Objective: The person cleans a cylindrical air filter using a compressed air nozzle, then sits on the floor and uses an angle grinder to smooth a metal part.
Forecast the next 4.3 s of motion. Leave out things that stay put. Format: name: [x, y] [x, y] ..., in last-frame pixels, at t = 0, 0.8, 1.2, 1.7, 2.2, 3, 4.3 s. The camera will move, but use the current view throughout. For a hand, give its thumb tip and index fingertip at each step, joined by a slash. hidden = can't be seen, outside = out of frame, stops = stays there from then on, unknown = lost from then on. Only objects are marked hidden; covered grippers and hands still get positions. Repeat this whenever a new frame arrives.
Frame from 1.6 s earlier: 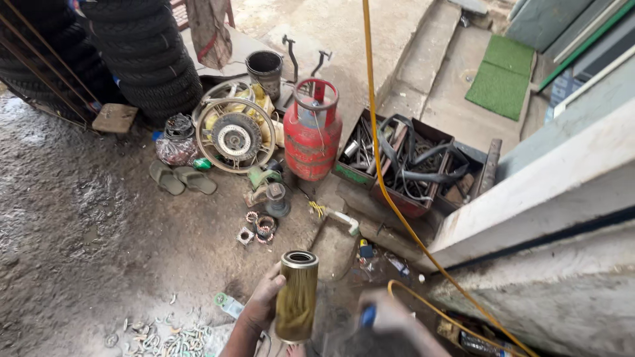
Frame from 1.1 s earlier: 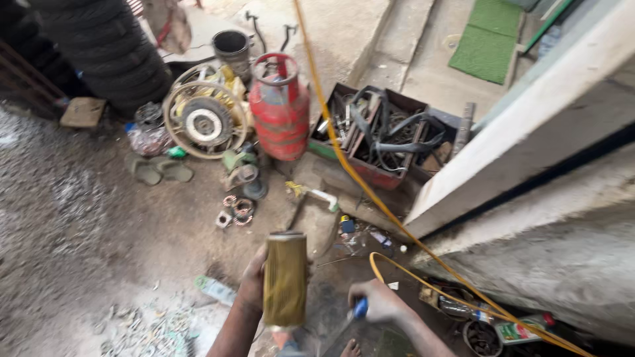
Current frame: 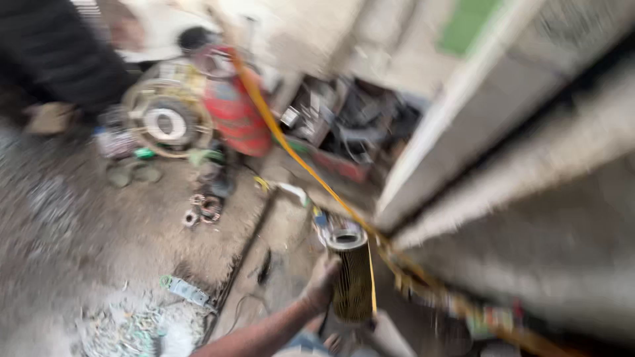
cylindrical pleated air filter: [350, 273] [446, 348] [465, 353] [443, 344] outside [217, 230] outside
left hand: [338, 259]/[352, 250] [445, 342]/[434, 326] [474, 349]/[461, 329] [438, 336]/[427, 325] [474, 352]/[457, 326] [176, 229]/[201, 216] outside
right hand: [351, 323]/[349, 313] outside outside outside outside [300, 325]/[302, 321] unknown

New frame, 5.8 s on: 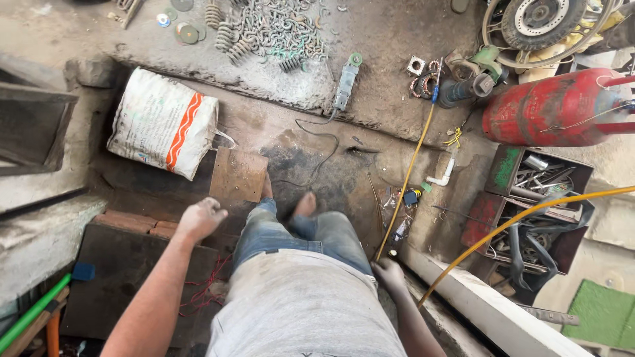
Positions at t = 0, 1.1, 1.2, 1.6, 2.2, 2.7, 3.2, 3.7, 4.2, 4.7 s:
left hand: [234, 209]/[224, 202] [279, 147]/[277, 146] [269, 136]/[268, 138] [261, 152]/[259, 155] [283, 141]/[280, 134] [290, 101]/[292, 89] [309, 139]/[314, 137] [283, 175]/[302, 171] [320, 128]/[323, 117] [320, 112]/[322, 111]
right hand: [366, 255]/[369, 255] [321, 157]/[321, 158] [313, 148]/[317, 154] [310, 167]/[314, 179] [320, 112]/[320, 113] [384, 133]/[383, 134] [408, 121]/[409, 122] [387, 121]/[391, 117] [355, 94]/[364, 96] [340, 79]/[347, 84]

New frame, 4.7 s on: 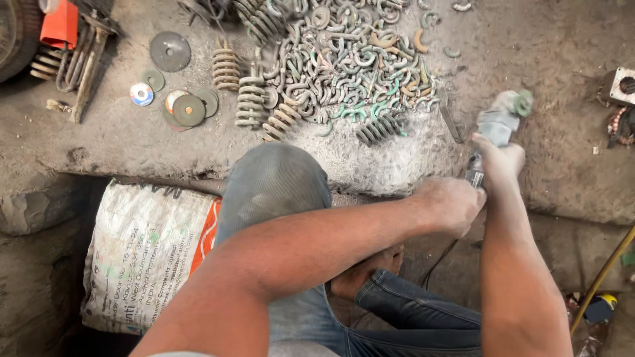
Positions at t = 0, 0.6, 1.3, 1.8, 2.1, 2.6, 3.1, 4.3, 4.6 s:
grey angle grinder with green disc: [495, 131] [608, 267] [587, 339] [578, 323] [564, 311] [566, 297] [538, 274] [440, 209] [440, 210]
dark metal coil: [379, 129] [379, 129] [379, 129] [379, 129] [379, 129] [394, 112] [411, 94] [408, 161] [409, 160]
left hand: [463, 216]/[463, 210] [532, 336]/[521, 288] [476, 339]/[518, 307] [455, 321]/[492, 302] [428, 311]/[464, 303] [397, 155]/[402, 144] [424, 107]/[418, 83] [400, 158]/[414, 150] [400, 158]/[420, 143]
right hand: [475, 133]/[485, 139] [630, 299]/[595, 255] outside/[623, 325] [614, 338]/[595, 310] [582, 316]/[568, 292] [541, 285]/[541, 266] [515, 263]/[523, 251] [422, 216]/[431, 206] [422, 217]/[431, 207]

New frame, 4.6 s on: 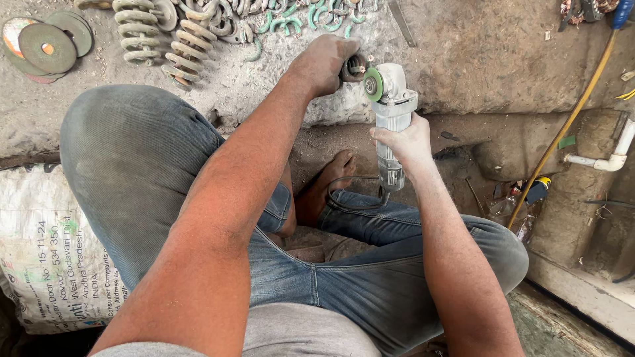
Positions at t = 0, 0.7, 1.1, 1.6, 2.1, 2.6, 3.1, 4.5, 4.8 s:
grey angle grinder with green disc: [392, 121] [391, 118] [388, 118] [387, 118] [380, 111] [405, 101] [429, 95] [389, 120] [383, 124]
dark metal coil: [352, 67] [353, 71] [352, 70] [351, 69] [349, 68] [352, 23] [363, 57] [358, 70] [358, 69]
left hand: [342, 67]/[362, 45] [341, 70]/[357, 56] [344, 70]/[359, 50] [343, 78]/[358, 53] [343, 76]/[356, 56] [370, 43]/[362, 11] [359, 64]/[359, 50] [344, 77]/[357, 45] [346, 84]/[353, 37]
right hand: [374, 132]/[383, 119] [372, 129]/[381, 117] [370, 127]/[379, 113] [368, 127]/[378, 113] [363, 121]/[370, 109] [385, 107]/[394, 97] [408, 97]/[418, 89] [372, 129]/[380, 117] [368, 135]/[375, 123]

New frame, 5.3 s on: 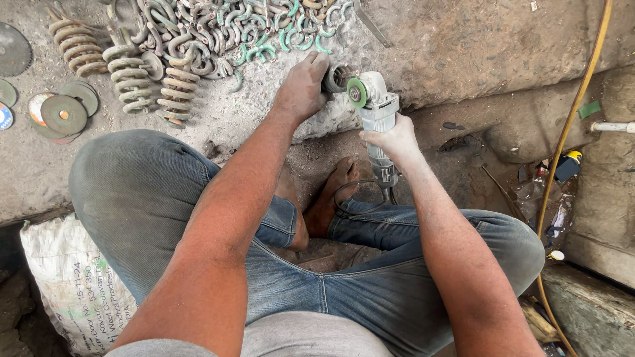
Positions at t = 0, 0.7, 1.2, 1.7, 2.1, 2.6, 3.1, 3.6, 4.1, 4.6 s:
grey angle grinder with green disc: [377, 123] [374, 120] [373, 123] [392, 112] [387, 114] [375, 115] [370, 110] stops
dark metal coil: [337, 77] [335, 79] [336, 77] [336, 75] [325, 73] stops
left hand: [332, 96]/[329, 61] [332, 97]/[329, 63] [335, 96]/[331, 61] [329, 94]/[342, 46] [338, 82]/[320, 49] [332, 87]/[320, 50] [327, 87]/[324, 56] [323, 83]/[324, 51] [331, 86]/[323, 58] [332, 87]/[324, 62]
right hand: [363, 135]/[370, 121] [358, 130]/[364, 116] [356, 132]/[364, 118] [373, 120]/[380, 107] [368, 121]/[376, 107] [360, 126]/[367, 110] [354, 121]/[360, 108] stops

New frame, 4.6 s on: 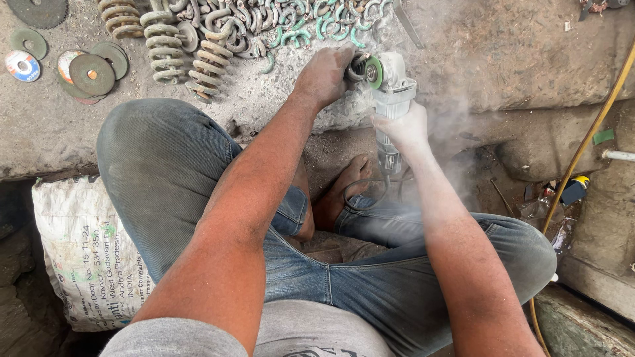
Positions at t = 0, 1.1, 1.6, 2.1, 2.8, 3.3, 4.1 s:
grey angle grinder with green disc: [392, 107] [407, 102] [401, 108] [392, 116] stops
dark metal coil: [356, 67] [352, 67] [353, 76] [356, 79] stops
left hand: [361, 83]/[357, 56] [360, 86]/[368, 30] [357, 86]/[358, 57] [361, 79]/[365, 56] [357, 77]/[360, 63] [357, 83]/[359, 66] [361, 87]/[359, 68]
right hand: [374, 118]/[384, 104] [388, 109]/[395, 98] [382, 117]/[392, 104] [375, 127]/[385, 113] stops

